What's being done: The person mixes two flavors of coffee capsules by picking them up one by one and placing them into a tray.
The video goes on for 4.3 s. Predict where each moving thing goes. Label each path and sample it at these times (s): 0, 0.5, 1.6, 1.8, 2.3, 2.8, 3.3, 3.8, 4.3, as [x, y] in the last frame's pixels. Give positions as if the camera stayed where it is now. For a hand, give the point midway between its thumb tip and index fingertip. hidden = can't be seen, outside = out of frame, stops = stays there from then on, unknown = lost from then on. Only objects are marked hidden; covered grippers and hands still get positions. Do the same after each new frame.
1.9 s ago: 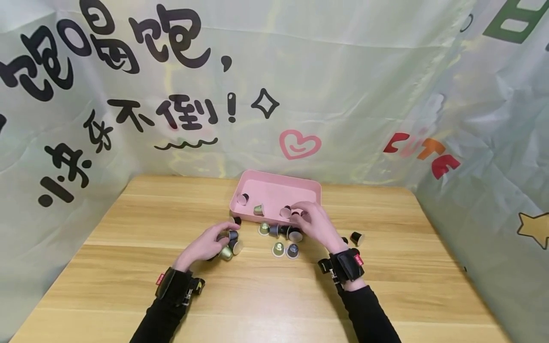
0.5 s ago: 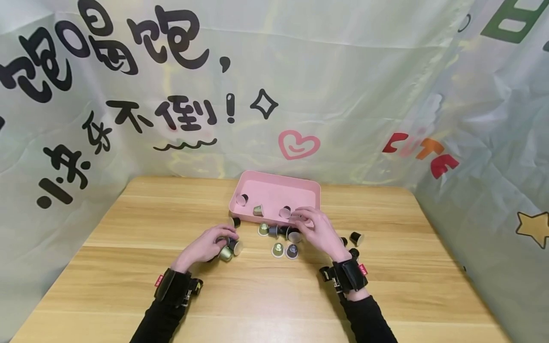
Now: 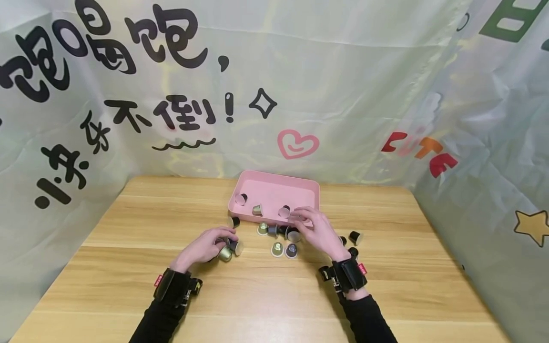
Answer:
right hand: [297, 221] [296, 221] [295, 225] stops

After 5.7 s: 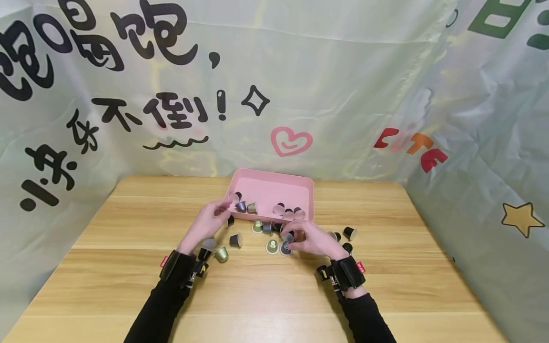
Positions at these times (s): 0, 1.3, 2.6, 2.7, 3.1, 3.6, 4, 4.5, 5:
left hand: [233, 206] [232, 220] [237, 224] [238, 225] [241, 229] [242, 233] stops

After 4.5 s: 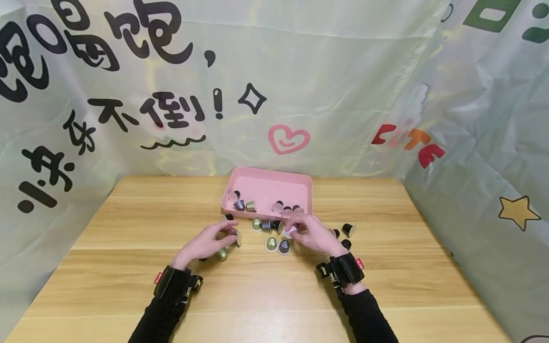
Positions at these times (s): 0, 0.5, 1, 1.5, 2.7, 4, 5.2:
left hand: [241, 231] [241, 231] [240, 231] [241, 232] [238, 239] stops

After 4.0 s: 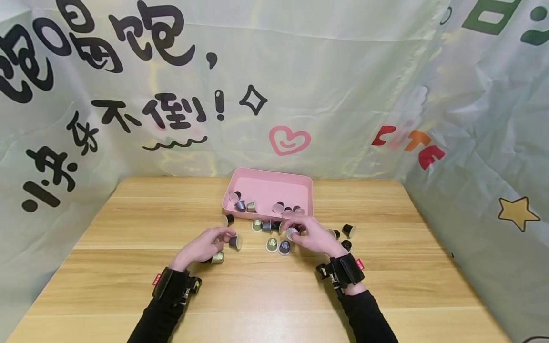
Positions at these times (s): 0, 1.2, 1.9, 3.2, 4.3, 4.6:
dark gray coffee capsule: [235, 243] [235, 241] [231, 242] [256, 186] stops
left hand: [232, 242] [235, 241] [238, 247] [241, 193] [228, 218] [228, 219]

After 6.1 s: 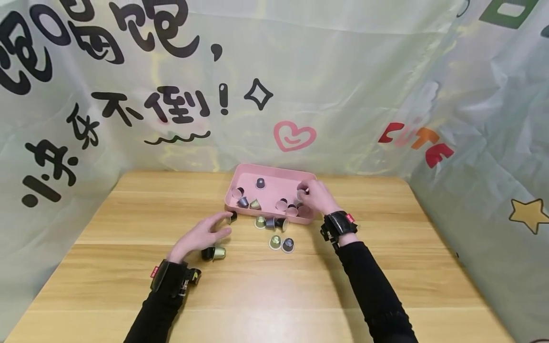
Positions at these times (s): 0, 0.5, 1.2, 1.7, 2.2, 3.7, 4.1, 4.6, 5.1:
black coffee capsule: [232, 217] [232, 217] [232, 217] [232, 217] [232, 217] [227, 222] [227, 223] [229, 209] [245, 194]
left hand: [234, 222] [235, 222] [235, 221] [235, 219] [233, 220] [236, 226] [236, 230] [241, 209] [255, 194]
right hand: [303, 193] [303, 194] [339, 214] [339, 216] [337, 217] [333, 220] unknown

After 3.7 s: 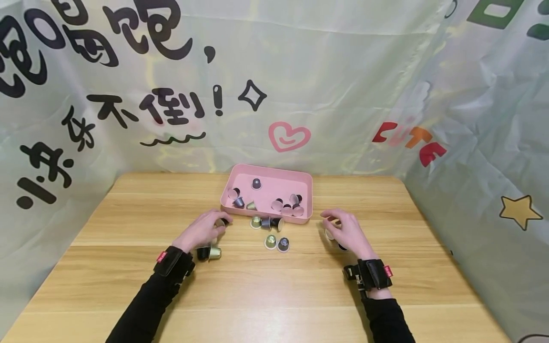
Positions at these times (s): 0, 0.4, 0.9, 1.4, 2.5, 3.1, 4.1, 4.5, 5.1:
green coffee capsule: [214, 253] [214, 253] [214, 253] [214, 253] [204, 262] stops
black coffee capsule: [222, 222] [222, 223] [224, 208] [240, 194] [247, 200] stops
black coffee capsule: [330, 233] [330, 233] [330, 233] [330, 233] [331, 233] [331, 232] [316, 212] [300, 201] [288, 194]
black coffee capsule: [202, 253] [202, 253] [202, 253] hidden hidden [179, 285] stops
left hand: [232, 226] [231, 230] [236, 209] [250, 194] [241, 203] [229, 197] [205, 213] [206, 226] [207, 231]

